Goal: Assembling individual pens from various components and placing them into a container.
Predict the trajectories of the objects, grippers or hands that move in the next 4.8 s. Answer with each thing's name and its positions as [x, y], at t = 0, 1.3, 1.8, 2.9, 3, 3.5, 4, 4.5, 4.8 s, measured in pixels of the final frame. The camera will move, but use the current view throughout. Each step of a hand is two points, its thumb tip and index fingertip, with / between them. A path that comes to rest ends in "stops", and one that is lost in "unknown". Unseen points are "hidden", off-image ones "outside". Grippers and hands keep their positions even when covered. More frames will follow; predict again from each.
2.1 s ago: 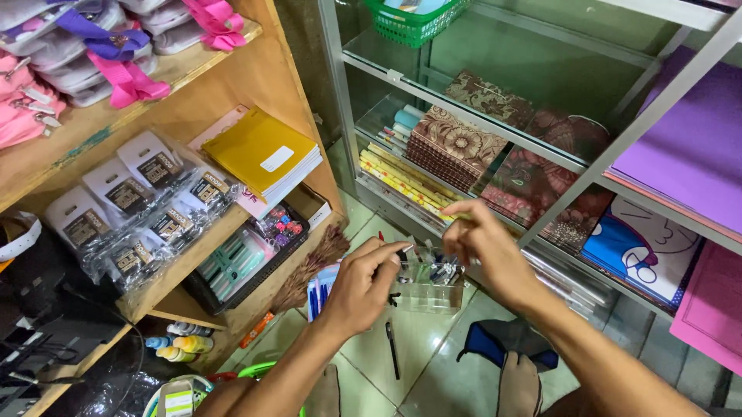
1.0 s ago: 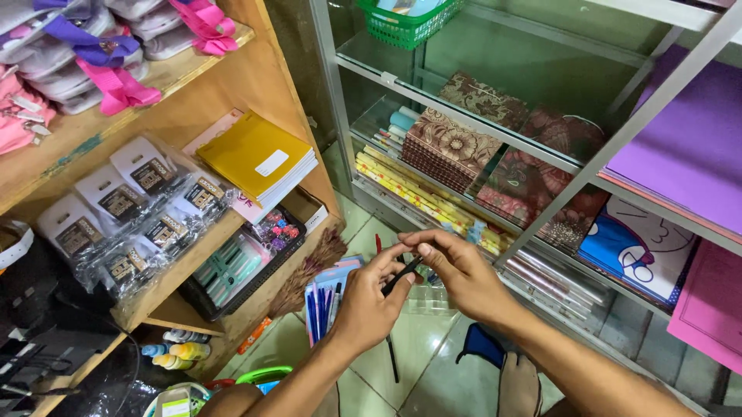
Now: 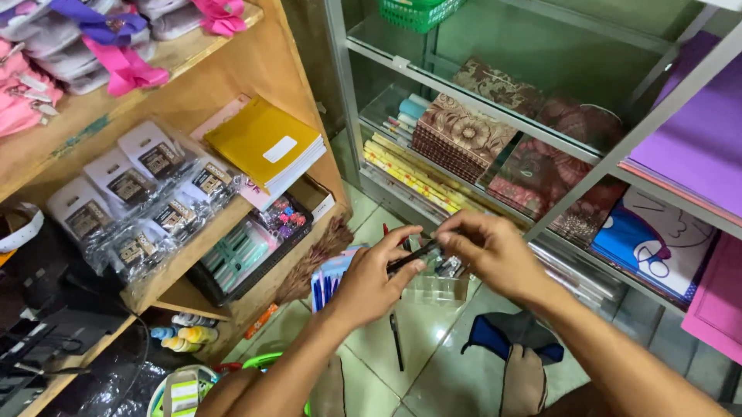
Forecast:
black pen: [413, 256] [353, 296] hidden hidden hidden hidden hidden hidden hidden
black pen: [397, 342] [403, 331] [386, 315] [457, 228] [437, 224] [445, 232] [441, 234] stops
black pen cap: hidden hidden hidden [499, 225] [503, 208] hidden hidden hidden hidden
left hand: [421, 267]/[417, 227] [346, 328]/[342, 315] [355, 289]/[351, 289] [465, 230]/[462, 218] [447, 232]/[443, 223] [444, 241]/[448, 224] [441, 243]/[447, 226] stops
right hand: [443, 242]/[438, 243] [394, 346]/[410, 345] [386, 317]/[389, 320] [477, 218]/[475, 219] [515, 189]/[514, 191] [478, 216]/[480, 257] [464, 230]/[463, 241] [457, 239]/[457, 240] [456, 237]/[457, 242]

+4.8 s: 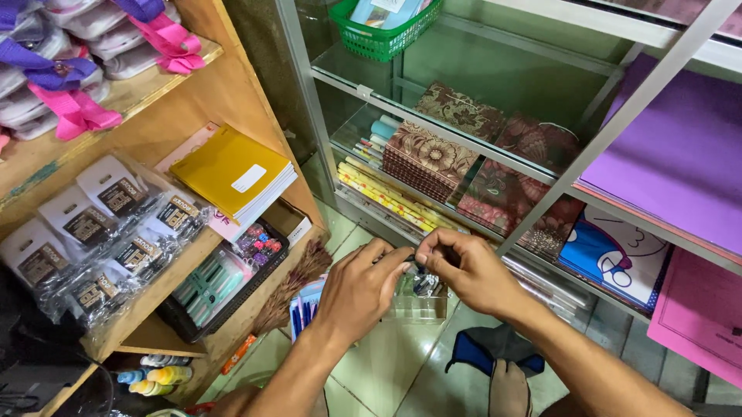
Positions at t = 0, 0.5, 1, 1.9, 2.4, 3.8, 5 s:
black pen: [406, 259] [412, 262] [347, 238] [361, 237] [394, 253] [411, 260] [408, 261]
thin pen ink refill: hidden hidden [434, 222] [429, 236] [435, 246] hidden hidden
black pen cap: hidden hidden [512, 227] [498, 240] [487, 244] hidden hidden
left hand: [403, 269]/[410, 250] [406, 274]/[411, 251] [351, 242]/[354, 230] [365, 242]/[368, 229] [390, 259]/[395, 245] [413, 271]/[416, 250] [409, 274]/[413, 253]
right hand: [419, 258]/[421, 262] [429, 264]/[433, 265] [486, 227]/[482, 228] [474, 242]/[472, 244] [460, 247]/[459, 247] [430, 253]/[432, 260] [428, 260]/[434, 267]

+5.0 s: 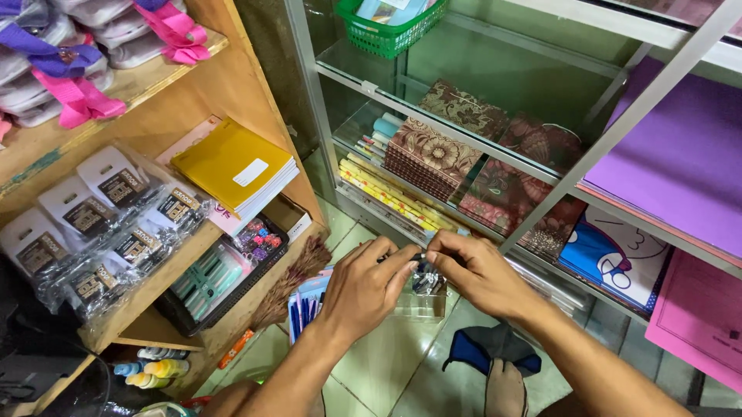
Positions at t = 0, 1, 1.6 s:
black pen: [410, 256] [387, 253] [389, 253]
left hand: [412, 269]/[415, 249] [398, 252]/[392, 243] [401, 256]/[396, 244]
right hand: [430, 256]/[436, 263] [452, 222]/[444, 216] [442, 223]/[432, 224]

